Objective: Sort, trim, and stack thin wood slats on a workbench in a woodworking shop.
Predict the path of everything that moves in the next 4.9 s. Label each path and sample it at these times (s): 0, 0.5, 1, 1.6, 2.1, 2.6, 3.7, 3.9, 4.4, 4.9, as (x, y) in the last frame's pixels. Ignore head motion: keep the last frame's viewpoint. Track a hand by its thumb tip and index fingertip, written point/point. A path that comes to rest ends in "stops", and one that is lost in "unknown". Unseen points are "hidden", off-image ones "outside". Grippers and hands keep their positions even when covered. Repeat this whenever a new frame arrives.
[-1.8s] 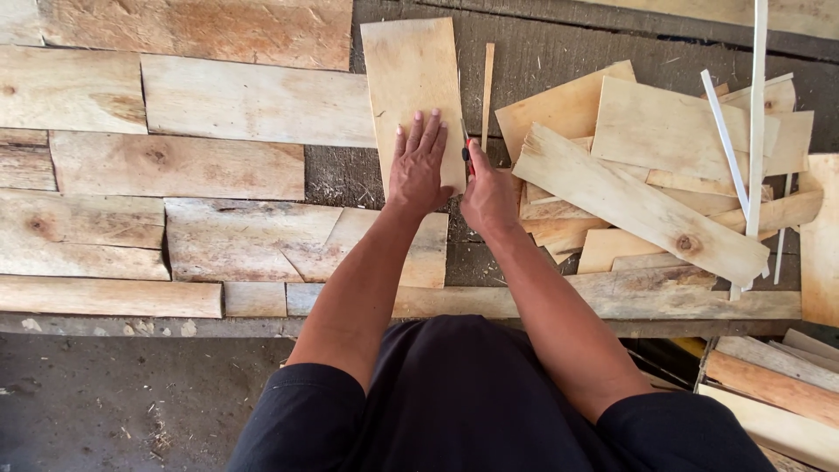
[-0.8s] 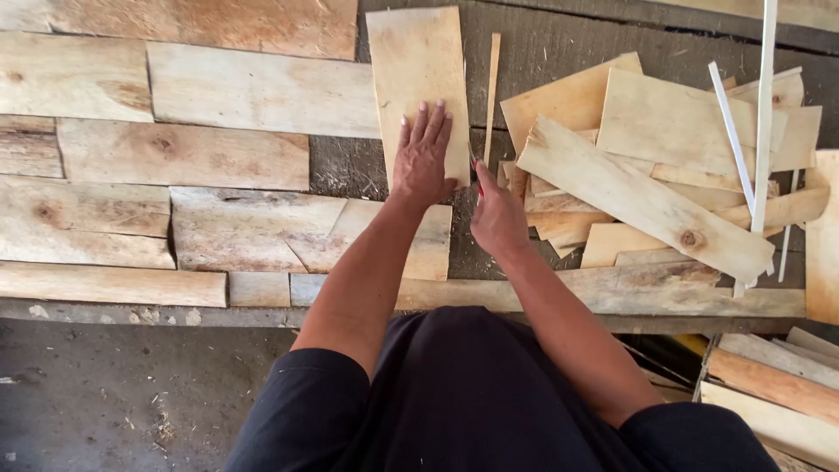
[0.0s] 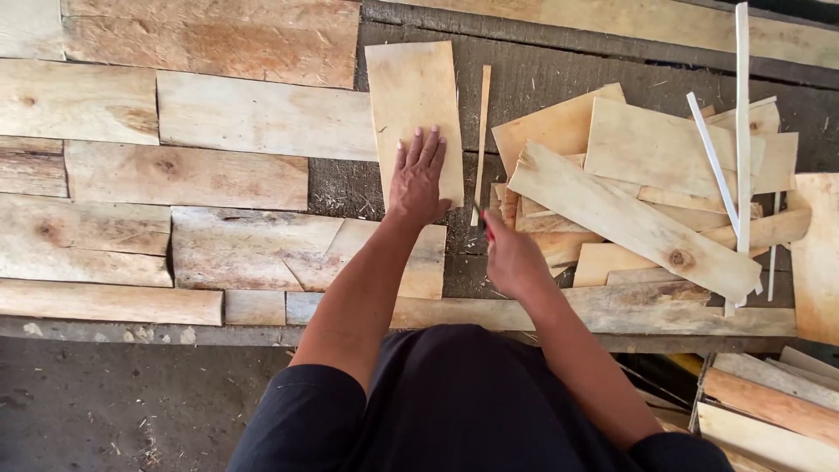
red utility knife: (486, 229) (457, 115) (460, 155) (476, 242) (473, 166) (476, 164) (508, 277) (507, 272) (508, 264) (518, 257)
thin wood offcut strips: (481, 144) (481, 144) (481, 144) (481, 144) (481, 144) (481, 144) (479, 144) (483, 129) (469, 130) (230, 394)
left hand: (449, 205)/(439, 136) (446, 207)/(435, 137) (447, 207)/(434, 137) (445, 200)/(435, 132) (448, 202)/(435, 131) (447, 204)/(435, 132) (473, 166)/(464, 165) (457, 146)/(466, 155) (462, 165)/(458, 167) (267, 369)/(268, 367)
right hand: (489, 243)/(486, 215) (461, 131)/(466, 95) (465, 169)/(466, 133) (484, 257)/(480, 219) (475, 182)/(482, 145) (477, 179)/(487, 142) (513, 288)/(518, 281) (511, 285)/(517, 277) (514, 276)/(520, 269) (525, 272)/(530, 262)

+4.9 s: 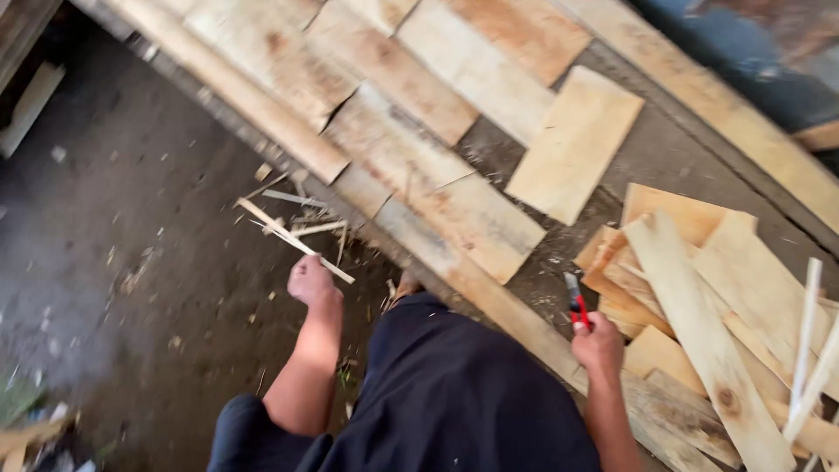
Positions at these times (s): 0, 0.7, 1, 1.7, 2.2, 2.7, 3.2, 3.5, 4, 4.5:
pale rectangular wood slat: (574, 144) (574, 144) (574, 144) (572, 141) (577, 105) (622, 89) (613, 119) (602, 115) stops
thin wood offcut strips: (295, 241) (295, 209) (318, 221) (318, 221) hidden hidden hidden hidden hidden hidden
left hand: (317, 254)/(319, 253) (306, 214)/(303, 219) (396, 171)/(393, 170) (513, 174)/(508, 164) (532, 172)/(534, 168) (591, 167)/(592, 164) (522, 73)/(533, 61) (524, 79)/(536, 69) (527, 80)/(538, 73) (528, 80)/(541, 76)
right hand: (577, 323)/(585, 320) (591, 325)/(600, 320) (582, 312)/(592, 307) (550, 231)/(560, 210) (565, 217)/(609, 205) (646, 174)/(654, 169) (657, 174)/(662, 169) (648, 165)/(651, 159) stops

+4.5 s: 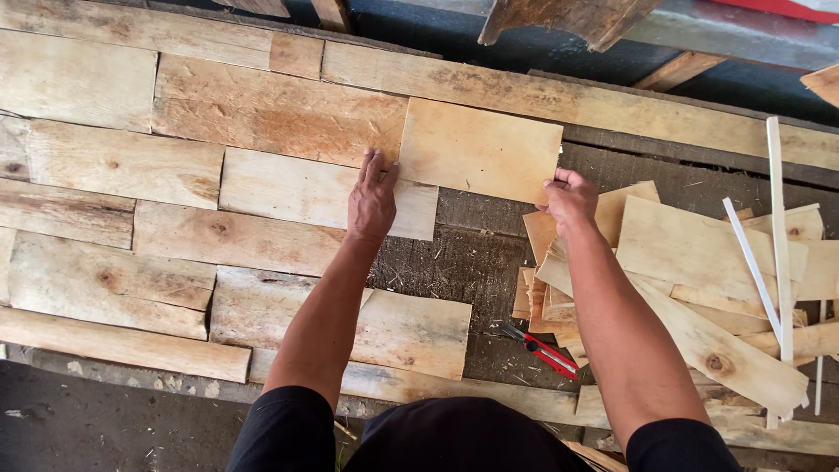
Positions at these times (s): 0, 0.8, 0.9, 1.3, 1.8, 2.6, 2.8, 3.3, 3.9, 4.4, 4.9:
pale rectangular wood slat: (480, 151) (480, 148) (480, 149) (481, 148) (480, 151) (477, 151) (477, 150) (476, 153) (484, 153) (503, 184) (469, 223)
left hand: (386, 178)/(398, 165) (384, 178)/(399, 163) (383, 178)/(400, 164) (385, 184)/(398, 162) (388, 177)/(398, 160) (388, 177)/(397, 158) (389, 177)/(398, 159) (391, 179)/(398, 163) (392, 182)/(386, 163) (385, 188)/(384, 175) (393, 248)/(414, 244)
right hand: (545, 183)/(548, 174) (548, 181)/(556, 172) (548, 179)/(556, 170) (547, 178)/(556, 172) (547, 184)/(555, 175) (546, 181)/(552, 174) (545, 184)/(551, 175) (544, 180)/(550, 174) (554, 179)/(558, 174) (581, 203)/(585, 192) (496, 315)/(503, 306)

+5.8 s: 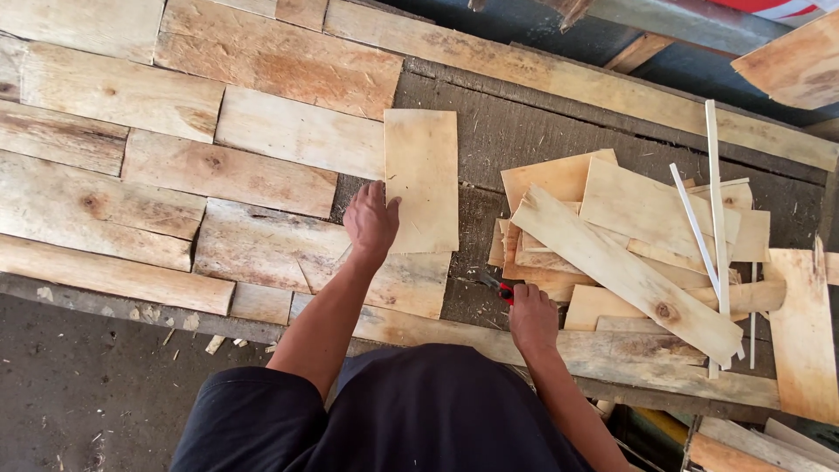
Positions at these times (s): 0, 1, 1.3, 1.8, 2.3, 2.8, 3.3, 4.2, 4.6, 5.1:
pale rectangular wood slat: (421, 181) (423, 151) stops
red utility knife: (506, 291) (452, 145) (454, 146) (455, 146) (455, 144) (454, 140) (453, 143) (457, 154) (458, 167) (461, 178)
left hand: (399, 201)/(381, 184) (439, 248)/(436, 192) (440, 246)/(436, 190) (441, 245)/(437, 188) (442, 243)/(437, 187) (442, 242)/(440, 186) (441, 241)/(439, 183) (445, 236)/(441, 180) stops
right hand: (512, 306)/(519, 293) (452, 165)/(462, 131) (453, 164)/(464, 130) (453, 163)/(464, 131) (452, 163)/(463, 129) (457, 163)/(463, 123) (452, 167)/(461, 124) (452, 180)/(465, 136) (459, 185)/(467, 150) (463, 197)/(470, 162)

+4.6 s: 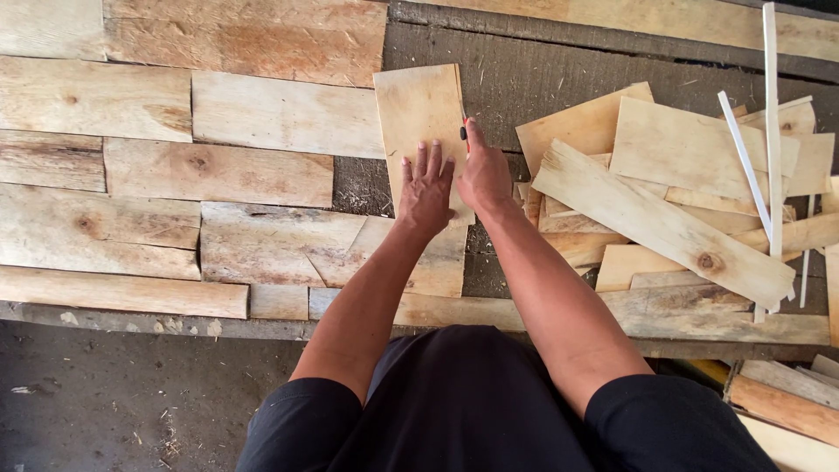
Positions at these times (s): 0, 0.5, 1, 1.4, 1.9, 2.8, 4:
red utility knife: (465, 138) (469, 151) (474, 165) (475, 180) (477, 198) (483, 234) (469, 113)
right hand: (468, 159)/(475, 116) (473, 174)/(478, 132) (480, 187)/(481, 145) (480, 205)/(483, 162) (481, 219)/(486, 177) (488, 258)/(490, 214) (469, 133)/(478, 93)

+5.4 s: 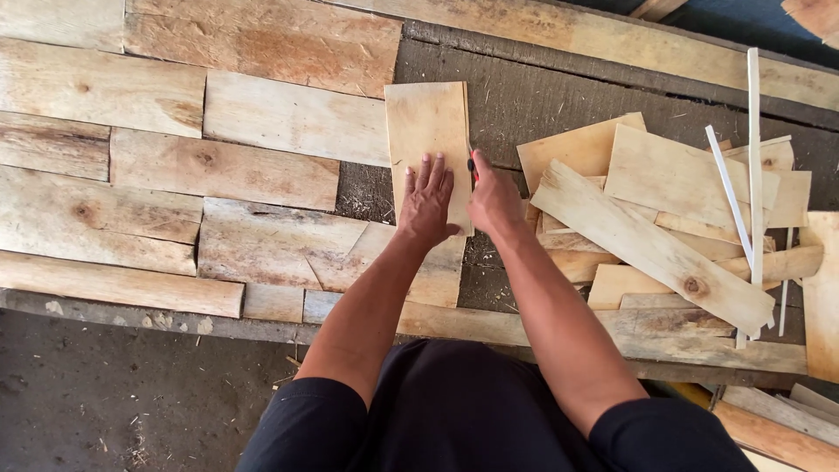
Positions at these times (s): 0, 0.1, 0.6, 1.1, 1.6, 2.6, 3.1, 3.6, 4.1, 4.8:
red utility knife: (473, 169) (472, 182) (496, 265) (526, 285) hidden hidden (538, 314) (538, 314) hidden hidden
thin wood sliver: hidden hidden (480, 180) (481, 175) (477, 169) (480, 193) (454, 223) (333, 377) (218, 370) (204, 342)
left hand: (462, 238)/(447, 166) (460, 236)/(448, 165) (461, 232)/(449, 162) (458, 236)/(446, 162) (456, 238)/(443, 165) (448, 239)/(438, 165) (452, 223)/(452, 209) (334, 369)/(334, 364) (248, 347)/(251, 349) (403, 206)/(399, 203)
right hand: (478, 193)/(481, 149) (480, 207)/(481, 166) (496, 282)/(499, 250) (527, 292)/(539, 283) (492, 225)/(501, 208) (485, 250)/(498, 240) (480, 292)/(487, 292) (444, 318)/(442, 303) (458, 300)/(456, 287) (471, 242)/(465, 218)

